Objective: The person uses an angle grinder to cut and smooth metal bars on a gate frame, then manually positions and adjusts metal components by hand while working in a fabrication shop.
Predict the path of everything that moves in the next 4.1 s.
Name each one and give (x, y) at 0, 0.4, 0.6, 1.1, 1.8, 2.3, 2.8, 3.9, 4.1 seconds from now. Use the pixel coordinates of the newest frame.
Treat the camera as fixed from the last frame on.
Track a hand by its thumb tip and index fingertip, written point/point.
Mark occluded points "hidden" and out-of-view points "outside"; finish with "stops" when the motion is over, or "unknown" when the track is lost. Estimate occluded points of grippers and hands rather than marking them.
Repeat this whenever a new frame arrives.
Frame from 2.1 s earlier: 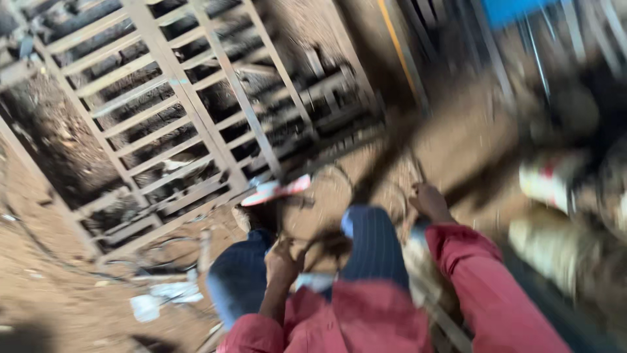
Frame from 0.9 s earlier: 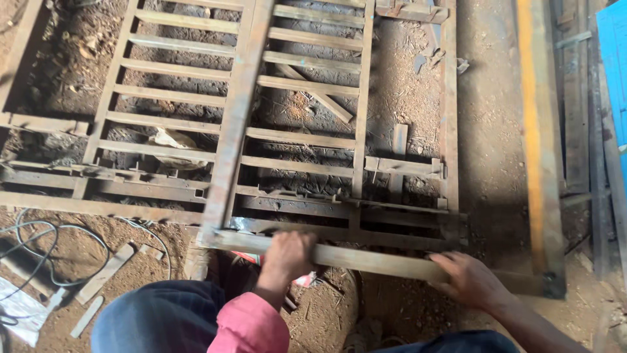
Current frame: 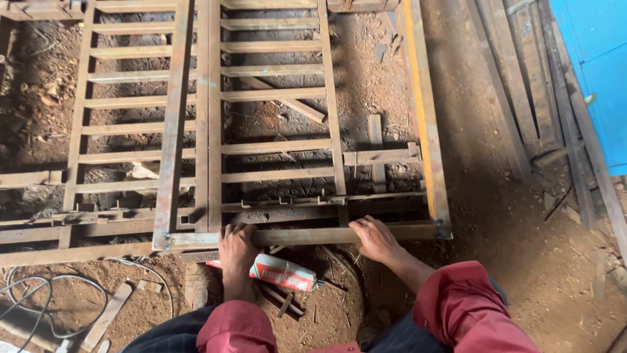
rectangular steel tube frame with a yellow-streaked side: (304, 236) (304, 237) (303, 239) (309, 236) (309, 237) (307, 238) (307, 237) (322, 233) (330, 234)
left hand: (260, 246)/(254, 231) (263, 246)/(257, 230) (263, 247)/(257, 231) (265, 247)/(260, 230) (266, 250)/(261, 231) (274, 237)/(272, 224) (284, 231)/(284, 226) (297, 248)/(289, 230) (302, 252)/(293, 234)
right hand: (355, 244)/(351, 225) (361, 246)/(351, 227) (360, 248)/(350, 229) (362, 243)/(352, 228) (363, 244)/(354, 228) (365, 240)/(355, 223) (362, 242)/(351, 218) (364, 237)/(360, 229) (366, 237)/(363, 228)

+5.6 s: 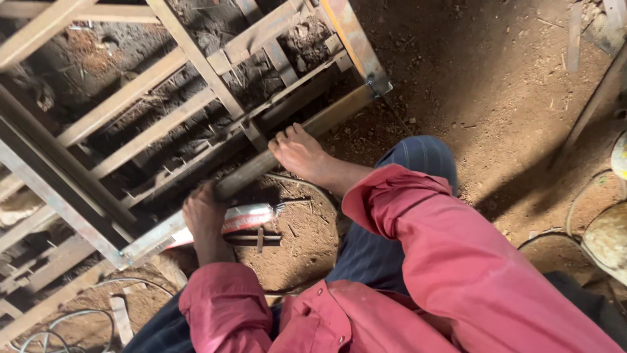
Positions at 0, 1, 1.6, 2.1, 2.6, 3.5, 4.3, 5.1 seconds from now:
rectangular steel tube frame with a yellow-streaked side: (250, 173) (261, 164) (262, 161) (249, 179) (241, 186) (236, 186) (220, 193) (211, 195)
left hand: (236, 199)/(216, 180) (247, 187)/(226, 171) (249, 185)/(224, 178) (239, 192)/(218, 178) (221, 199)/(209, 192) (221, 186)/(214, 180) (192, 267)/(193, 271) (272, 215)/(270, 210)
right hand: (285, 153)/(277, 139) (275, 163)/(284, 135) (284, 160)/(280, 144) (254, 195)/(246, 175) (230, 186)/(220, 179) (235, 202)/(224, 180) (231, 195)/(217, 180) (226, 194)/(209, 180)

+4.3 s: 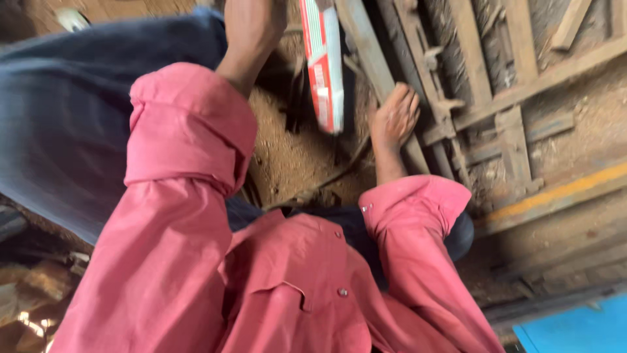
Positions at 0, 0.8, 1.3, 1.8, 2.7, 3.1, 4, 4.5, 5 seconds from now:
rectangular steel tube frame with a yellow-streaked side: (392, 98) (386, 96) (397, 114) stops
small grey metal piece: hidden hidden hidden hidden (378, 156) (307, 56) outside (286, 25) outside
left hand: (276, 21)/(269, 20) (325, 125)/(329, 120) (312, 110)/(321, 101) (224, 33)/outside outside outside outside outside outside
right hand: (372, 95)/(398, 88) (378, 94)/(403, 82) (352, 105)/(365, 111) (328, 165)/(330, 172) (376, 162)/(377, 159) (310, 92)/(321, 80) outside (278, 37)/(276, 43) outside

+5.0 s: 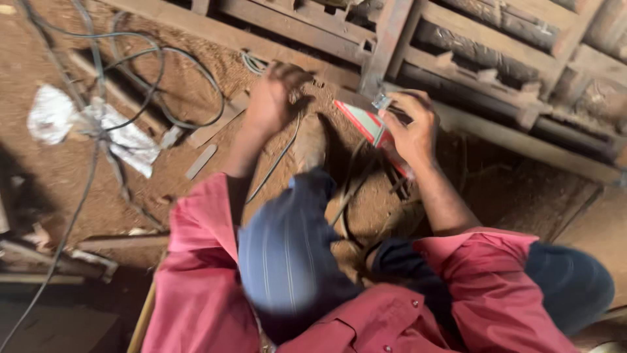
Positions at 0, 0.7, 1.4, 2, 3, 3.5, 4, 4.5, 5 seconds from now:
small grey metal piece: (381, 100) (349, 77) (356, 85) (351, 81) (355, 80) (356, 81) (353, 81) stops
left hand: (313, 97)/(312, 75) (339, 86)/(342, 70) (350, 81)/(341, 73) (348, 87)/(344, 82) (352, 85)/(343, 82) (349, 102)/(355, 84) (346, 98)/(348, 69) (343, 97)/(352, 70) (286, 121)/(290, 111)
right hand: (384, 111)/(393, 90) (357, 95)/(359, 71) (407, 137)/(412, 124) (402, 136)/(406, 125) (400, 130)/(403, 121) (405, 127)/(409, 119) (404, 126)/(407, 117) (404, 125)/(408, 118) (408, 124)/(412, 115)

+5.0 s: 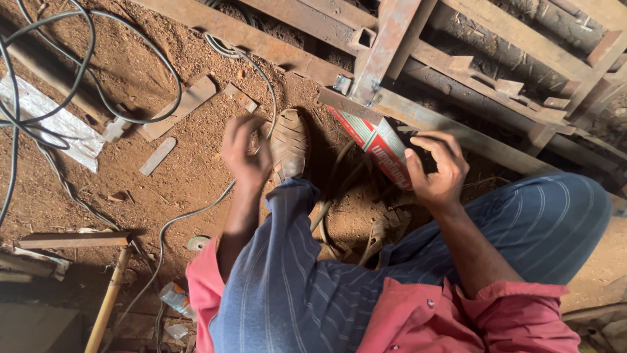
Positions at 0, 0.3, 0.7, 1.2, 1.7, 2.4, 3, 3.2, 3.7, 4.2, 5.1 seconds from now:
rectangular steel tube frame with a yellow-streaked side: (485, 147) (485, 147) (488, 145) (516, 162) (509, 156) (493, 144) (506, 154) (538, 172) (546, 177) (538, 170) (528, 161)
left hand: (259, 131)/(263, 120) (239, 192)/(242, 189) (252, 156)/(253, 149) (275, 134)/(278, 124) (404, 102)/(415, 59) (406, 123)/(418, 95) (424, 132)/(439, 99) (483, 162)/(501, 140) (508, 158)/(531, 139) (490, 152)/(506, 137) (476, 153)/(486, 132)
right hand: (409, 151)/(415, 140) (408, 153)/(415, 143) (397, 126)/(419, 90) (403, 117)/(414, 96) (402, 120)/(411, 88) (538, 114)/(564, 82) outside (566, 239)/(557, 236) (502, 221)/(517, 226) (496, 218)/(510, 223) (502, 217)/(516, 222)

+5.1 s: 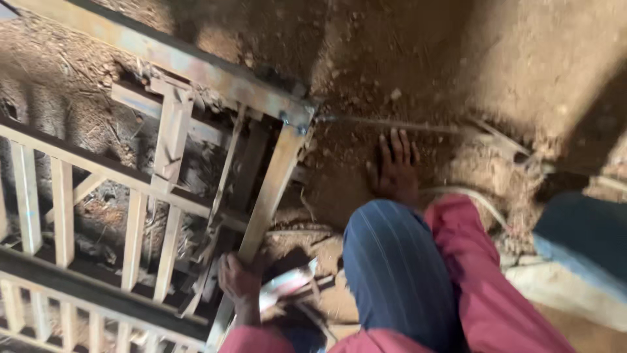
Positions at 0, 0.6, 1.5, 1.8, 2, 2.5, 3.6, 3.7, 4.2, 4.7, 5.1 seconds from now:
rectangular steel tube frame with a yellow-streaked side: (255, 235) (259, 236) (268, 244) (265, 242) (269, 241) (269, 225) (246, 272) (226, 316) outside outside (242, 291)
left hand: (267, 248)/(241, 256) (268, 246)/(244, 252) (262, 235)/(259, 235) (258, 225)/(254, 224) (260, 226)/(255, 222) outside outside outside outside outside (258, 331)/(235, 325)
right hand: (370, 160)/(384, 132) (372, 163)/(387, 136) (311, 215)/(309, 190) (259, 244)/(239, 234) (258, 239)/(236, 228) (292, 230)/(253, 215) (260, 281)/(238, 269) (238, 319)/(215, 314) outside outside (259, 316)/(227, 302)

